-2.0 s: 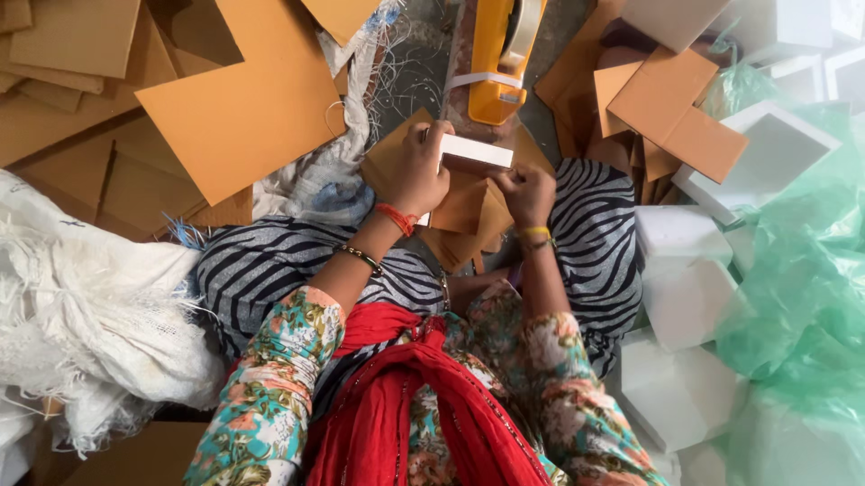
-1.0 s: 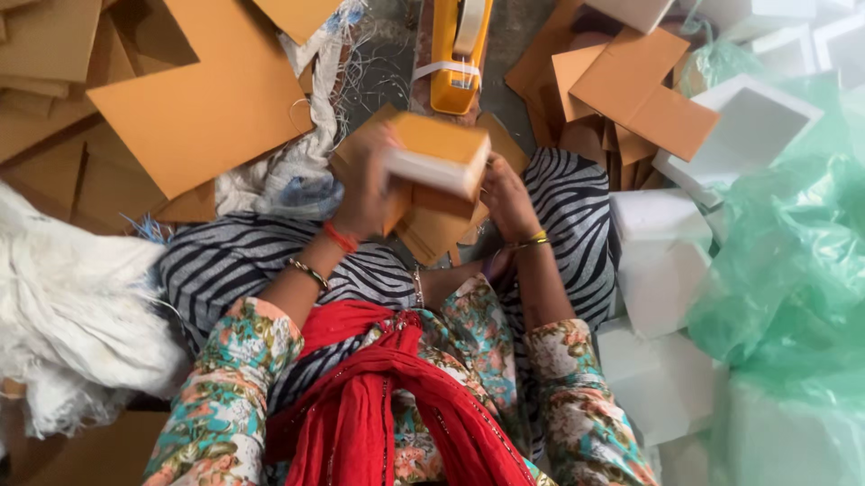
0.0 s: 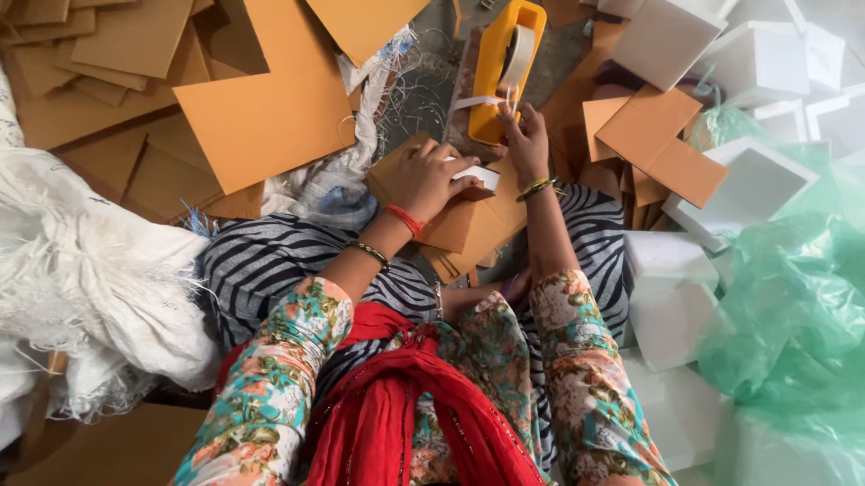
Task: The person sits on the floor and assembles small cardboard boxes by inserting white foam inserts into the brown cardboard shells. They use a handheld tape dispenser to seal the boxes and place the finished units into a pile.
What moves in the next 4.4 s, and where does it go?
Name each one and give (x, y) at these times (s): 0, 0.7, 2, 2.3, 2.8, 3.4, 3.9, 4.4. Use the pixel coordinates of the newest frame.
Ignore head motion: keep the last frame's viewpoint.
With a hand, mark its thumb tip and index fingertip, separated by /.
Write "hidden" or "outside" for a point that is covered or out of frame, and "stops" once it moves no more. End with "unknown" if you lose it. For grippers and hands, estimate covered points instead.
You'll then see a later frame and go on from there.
left hand: (478, 185)/(477, 163) (477, 186)/(475, 165) (480, 184)/(478, 163) (480, 183)/(478, 162) (479, 179)/(476, 162) (486, 163)/(485, 154) (485, 190)/(482, 165) (456, 195)/(474, 178)
right hand: (505, 109)/(504, 113) (539, 103)/(524, 126) (517, 97)/(516, 103) (510, 99)/(517, 111) (532, 124)/(526, 137) (497, 202)/(511, 192) (474, 195)/(498, 160) (483, 158)/(481, 161)

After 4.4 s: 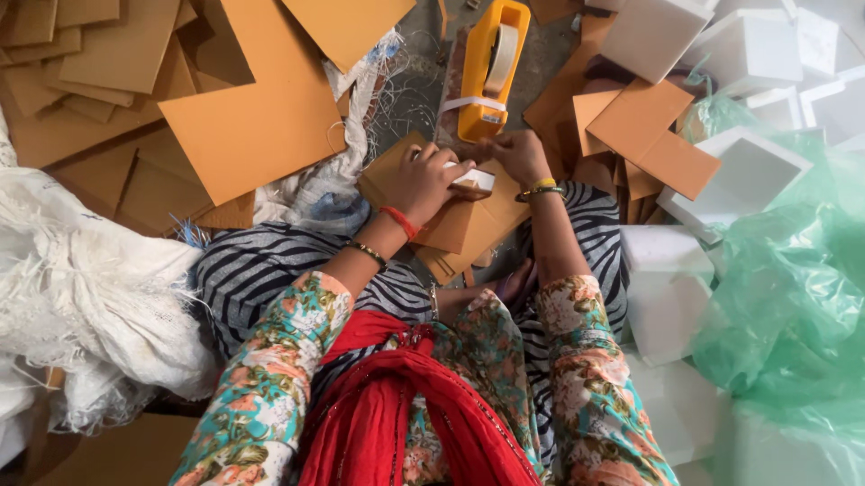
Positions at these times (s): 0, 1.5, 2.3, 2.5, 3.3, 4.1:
white foam corner with brown cardboard cover: (453, 200) (451, 200) (471, 186) (471, 189) (493, 256) (461, 211)
left hand: (456, 184)/(473, 166) (457, 178)/(464, 162) (479, 181)/(483, 151) (466, 179)/(488, 151) (452, 221)/(445, 181) (448, 176)/(441, 146)
right hand: (483, 146)/(482, 150) (531, 76)/(532, 94) (482, 193)/(507, 183) (512, 147)/(504, 134) (540, 212)/(510, 173) (502, 94)/(504, 102)

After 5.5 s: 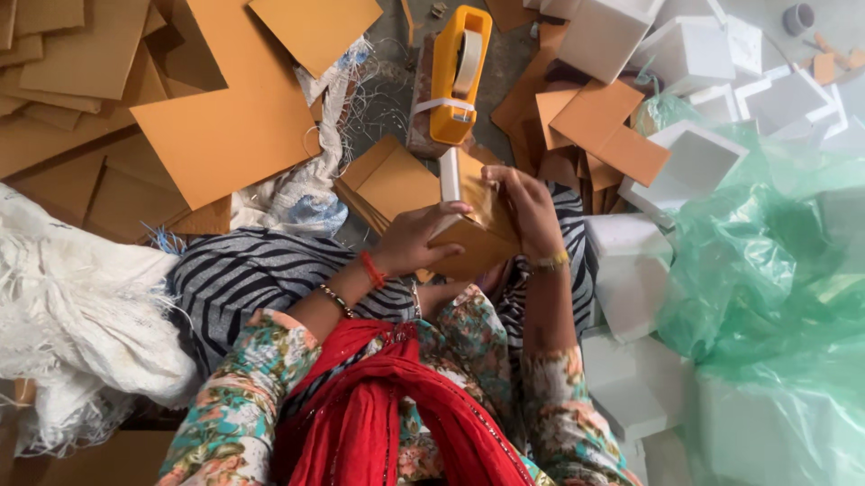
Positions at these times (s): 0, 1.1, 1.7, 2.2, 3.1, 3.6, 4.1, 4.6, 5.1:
white foam corner insert: (604, 38) (604, 38) (570, 10) (414, 187) (447, 176) (445, 183) (438, 167) (451, 197) (436, 201)
small L-shaped brown cardboard piece: (608, 130) (608, 130) (608, 130) (608, 130) (608, 130) (578, 81) (436, 198) (443, 226) (435, 223)
large L-shaped brown cardboard piece: (399, 189) (399, 189) (399, 189) (399, 189) (399, 189) (399, 189) (399, 189) (399, 189) (463, 173)
left hand: (462, 251)/(462, 204) (403, 222)/(408, 208) (404, 181)/(393, 162) (395, 190)/(373, 133) (429, 199)/(430, 159) (422, 199)/(425, 158) (421, 201)/(421, 164) (428, 195)/(422, 167) (403, 213)/(405, 176)

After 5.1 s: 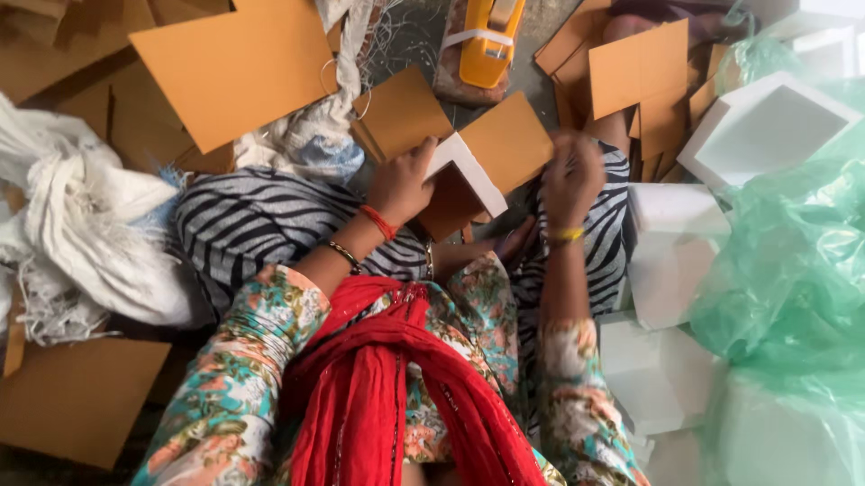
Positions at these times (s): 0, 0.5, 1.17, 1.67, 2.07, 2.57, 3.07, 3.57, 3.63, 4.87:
white foam corner insert: (459, 173) (438, 157) (442, 143) (454, 129) (450, 130) (468, 177) (441, 134) (455, 131) (458, 130) (471, 166)
small L-shaped brown cardboard piece: (453, 203) (435, 185) (427, 150) (426, 142) (411, 154) (407, 153) (418, 108) (383, 130) (379, 126) (411, 173)
large L-shaped brown cardboard piece: (489, 146) (450, 141) (453, 123) (456, 130) (459, 135) (462, 143) hidden hidden hidden hidden
left hand: (429, 178)/(434, 137) (416, 168)/(406, 126) (417, 141)/(435, 111) (426, 128)/(454, 100) (424, 132)/(449, 104) (433, 162)/(463, 149) (417, 115)/(418, 96) (452, 133)/(464, 109) (454, 134)/(464, 109) (460, 143)/(480, 136)
right hand: (551, 151)/(558, 149) (480, 154)/(476, 164) (497, 27)/(501, 52) (474, 149)/(498, 139) (492, 71)/(487, 84) (510, 140)/(502, 130) (479, 146)/(490, 116) (507, 13)/(503, 22) (509, 15)/(506, 28) (492, 144)/(493, 144)

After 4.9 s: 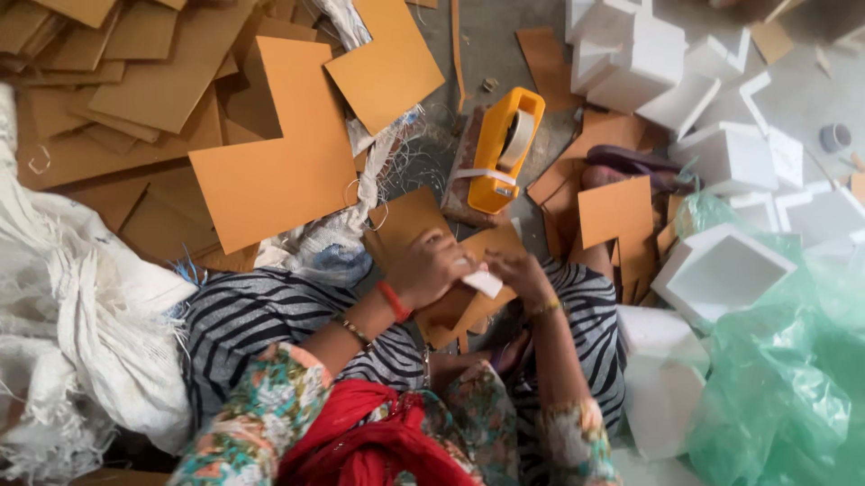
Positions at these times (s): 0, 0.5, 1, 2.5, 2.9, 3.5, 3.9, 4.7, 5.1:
white foam corner insert: (470, 283) (447, 233) (464, 246) (477, 286) (475, 285) (477, 288) (485, 281) (478, 300) (492, 368)
small L-shaped brown cardboard piece: (446, 313) (456, 249) (448, 280) (455, 318) (456, 293) hidden hidden hidden hidden
large L-shaped brown cardboard piece: hidden (451, 198) hidden (462, 260) (509, 307) (479, 291) (488, 285) (481, 321) (507, 392)
left hand: (467, 267)/(485, 263) (433, 230)/(431, 206) (472, 245)/(478, 228) (474, 298)/(497, 290) (461, 266)/(454, 218) (465, 258)/(466, 230) (476, 251)/(476, 235) (481, 316)/(476, 270) (464, 421)/(514, 377)
right hand: (487, 262)/(488, 262) (484, 266)/(493, 243) (511, 227)/(512, 210) (507, 264)/(502, 254) (523, 289)/(524, 263) (516, 171)/(512, 176) (488, 261)/(495, 261) (519, 235)/(498, 243) (515, 340)/(501, 304)

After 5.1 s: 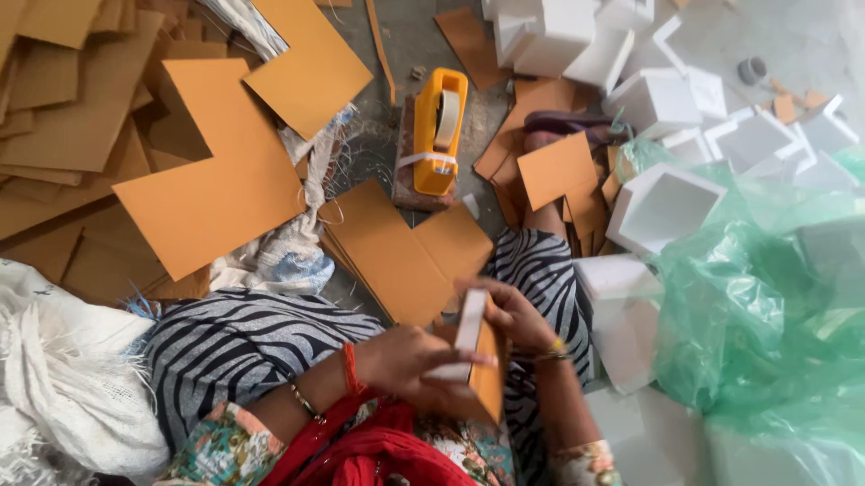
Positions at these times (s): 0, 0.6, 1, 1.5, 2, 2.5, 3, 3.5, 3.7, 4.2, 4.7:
white foam corner insert: (662, 209) (662, 209) (662, 209) (655, 243) (613, 183) (414, 285) (443, 278) (434, 298) (439, 303) (413, 304) (455, 262)
small L-shaped brown cardboard piece: (561, 174) (561, 174) (561, 174) (561, 174) (561, 174) (561, 174) (584, 178) (436, 263) (437, 246) (463, 247) (421, 296)
left hand: (447, 407)/(488, 354) (397, 261)/(391, 230) (398, 277)/(402, 260) (380, 281)/(380, 269) (365, 254)/(353, 220) (387, 251)/(372, 219) (395, 270)/(401, 234) (386, 272)/(390, 245) (383, 275)/(384, 254) (376, 270)/(381, 259) (409, 253)/(417, 231)
right hand: (484, 319)/(467, 290) (773, 132)/(806, 123) (542, 246)/(551, 245) (668, 207)/(699, 180) (605, 196)/(622, 190) (430, 283)/(445, 251) (538, 199)/(552, 170) (490, 252)/(479, 235) (483, 302)/(466, 236) (428, 297)/(411, 259) (402, 330)/(397, 288)

